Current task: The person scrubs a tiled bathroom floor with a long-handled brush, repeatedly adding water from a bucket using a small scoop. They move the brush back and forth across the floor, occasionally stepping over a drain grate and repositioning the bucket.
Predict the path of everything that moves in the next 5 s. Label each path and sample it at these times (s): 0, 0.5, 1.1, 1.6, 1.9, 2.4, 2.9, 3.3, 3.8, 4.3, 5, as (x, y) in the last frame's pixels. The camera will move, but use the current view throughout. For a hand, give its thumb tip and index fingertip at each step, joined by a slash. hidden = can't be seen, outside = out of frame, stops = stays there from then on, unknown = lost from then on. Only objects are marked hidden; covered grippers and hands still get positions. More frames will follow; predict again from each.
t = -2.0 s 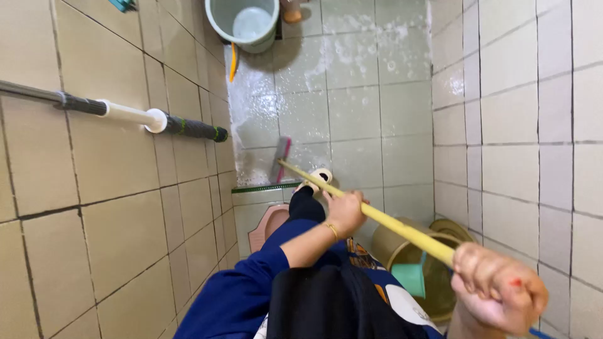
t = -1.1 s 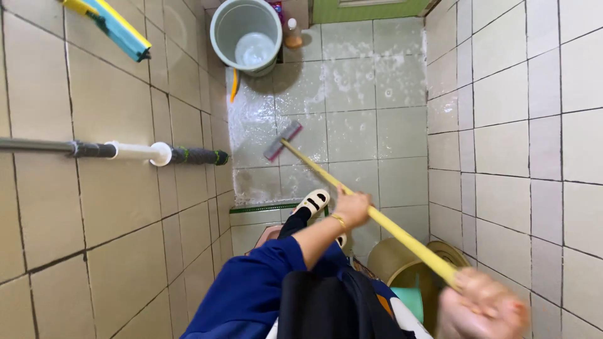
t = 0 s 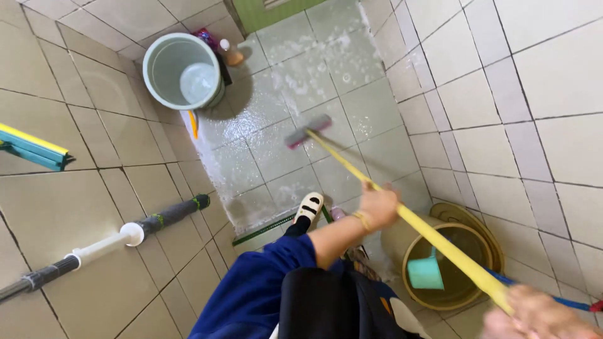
long yellow-handled floor brush: (371, 186) (355, 139) (417, 165) (422, 173) (394, 101) (398, 175) (379, 234) (281, 233) (314, 273) (385, 246) (362, 243)
left hand: (394, 205)/(388, 207) (364, 160)/(360, 154) (413, 189)/(410, 182) (416, 204)/(413, 197) (380, 109)/(375, 107) (392, 178)/(384, 176) (389, 218)/(380, 217) (292, 208)/(287, 210) (329, 239)/(323, 242) (383, 230)/(384, 231) (371, 218)/(363, 230)
right hand: (541, 321)/(542, 324) (463, 243)/(445, 251) (493, 306)/(500, 310) (532, 315)/(563, 333) (462, 186)/(435, 191) (579, 310)/(537, 315) outside (368, 316)/(367, 318) outside outside/(587, 317) (540, 295)/(529, 305)

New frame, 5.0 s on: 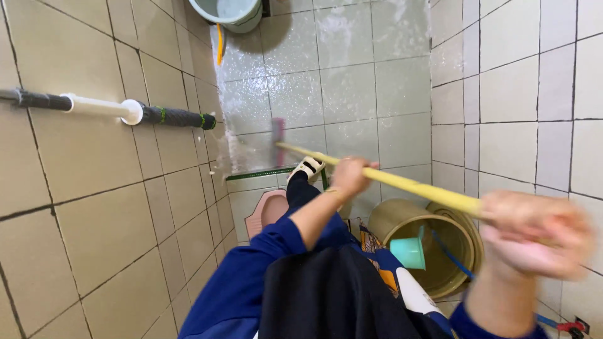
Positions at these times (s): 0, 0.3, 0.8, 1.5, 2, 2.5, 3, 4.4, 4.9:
long yellow-handled floor brush: (369, 173) (363, 171) (405, 175) (396, 183) (394, 188) (338, 179) (394, 179) (395, 136) (436, 178)
left hand: (380, 165)/(368, 177) (372, 163)/(361, 176) (413, 171)/(401, 179) (406, 182)/(403, 185) (392, 189)/(397, 188) (338, 172)/(338, 175) (400, 182)/(392, 187) (390, 152)/(392, 153) (415, 192)/(411, 197)
right hand: (556, 222)/(542, 226) (517, 213)/(515, 220) (552, 240)/(590, 257) (538, 255)/(575, 271) (531, 250)/(574, 279) (469, 223)/(457, 227) (552, 278)/(565, 286) (558, 231)/(536, 237) outside/(565, 332)

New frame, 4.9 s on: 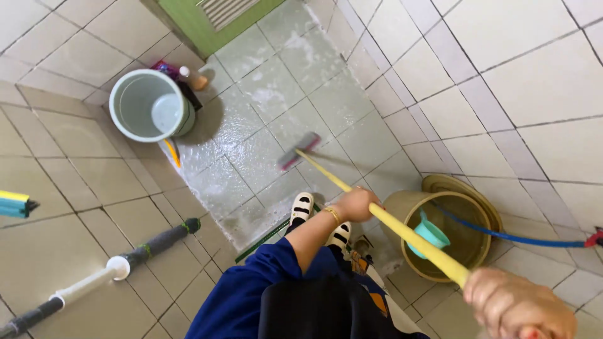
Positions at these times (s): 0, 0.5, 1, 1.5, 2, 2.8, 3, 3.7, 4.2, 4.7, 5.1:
long yellow-handled floor brush: (371, 206) (350, 165) (432, 243) (442, 247) (415, 198) (388, 198) (392, 209) (366, 208) (346, 198) (291, 147) (297, 192)
left hand: (375, 210)/(375, 214) (346, 175)/(342, 166) (431, 245)/(413, 242) (431, 233)/(417, 236) (405, 186)/(396, 188) (386, 189)/(379, 193) (388, 197)/(381, 203) (364, 195)/(357, 202) (355, 185)/(346, 189) (316, 135)/(310, 144) (324, 178)/(319, 191)
right hand: (525, 328)/(506, 338) (425, 279)/(414, 289) outside outside (503, 279)/(477, 285) (465, 274)/(459, 287) (489, 303)/(470, 308) (439, 299)/(436, 306) (415, 274)/(414, 290) (349, 195)/(348, 210) (352, 284)/(347, 291)

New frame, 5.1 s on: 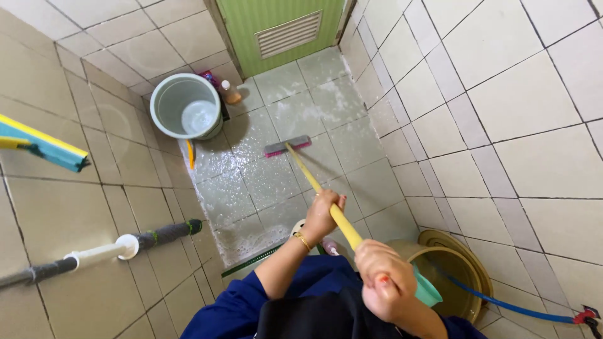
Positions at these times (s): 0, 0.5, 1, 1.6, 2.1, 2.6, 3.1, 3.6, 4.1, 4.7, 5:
long yellow-handled floor brush: (326, 201) (350, 170) (385, 174) (414, 243) (369, 265) (357, 267) (353, 283) (293, 264) (308, 243) (232, 283) (201, 288)
left hand: (345, 198)/(337, 209) (362, 179)/(355, 182) (388, 186)/(377, 187) (372, 284)/(370, 231) outside/(335, 336) outside outside outside (239, 284)/(240, 309) outside outside
right hand: (382, 272)/(370, 286) (408, 229)/(394, 248) (439, 245)/(417, 256) (360, 296)/(374, 264) (346, 249)/(353, 220) (334, 250)/(341, 249) (321, 265)/(328, 279) (279, 251)/(289, 262) (304, 233)/(311, 236) (243, 262)/(255, 269) (217, 268)/(226, 273)

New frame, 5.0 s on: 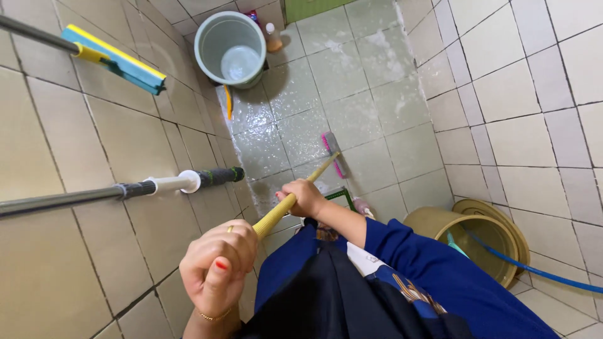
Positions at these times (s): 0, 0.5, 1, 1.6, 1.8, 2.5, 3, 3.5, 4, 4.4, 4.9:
long yellow-handled floor brush: (293, 197) (347, 179) (341, 179) (354, 129) (368, 107) (341, 109) (351, 86) (347, 101) (388, 80) (383, 69) (361, 97)
left hand: (228, 257)/(234, 280) (314, 215)/(315, 236) (323, 242)/(319, 263) (369, 155)/(367, 185) (370, 132)/(376, 150) (366, 152)/(364, 170) (337, 123)/(352, 139) (336, 154)/(347, 163) (370, 40)/(372, 65) (354, 46)/(355, 79) (415, 80)/(400, 111)
right hand: (280, 194)/(289, 200) (340, 178)/(349, 181) (320, 186)/(326, 192) (325, 150)/(335, 157) (346, 128)/(353, 134) (325, 135)/(337, 137) (340, 107)/(349, 108) (332, 124)/(340, 128) (366, 100)/(375, 113) (362, 84)/(370, 93) (331, 124)/(347, 129)

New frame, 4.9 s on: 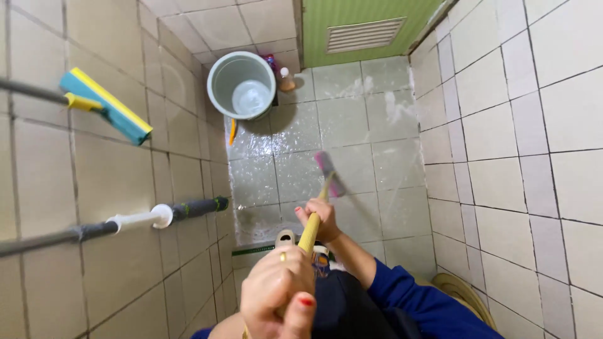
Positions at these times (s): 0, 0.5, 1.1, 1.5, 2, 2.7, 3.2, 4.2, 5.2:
long yellow-handled floor brush: (316, 217) (287, 282) (373, 330) (348, 316) (344, 294) (341, 286) (359, 299) (305, 275) (366, 249)
left hand: (315, 295)/(304, 309) (356, 338)/(335, 320) (377, 327)/(371, 314) (369, 312)/(351, 305) (362, 285)/(351, 287) (357, 276)/(343, 277) (378, 287)/(365, 290) (333, 270)/(315, 268) (384, 247)/(369, 244)
right hand: (299, 210)/(312, 220) (352, 311)/(321, 233) outside outside outside outside outside outside (432, 318)/outside

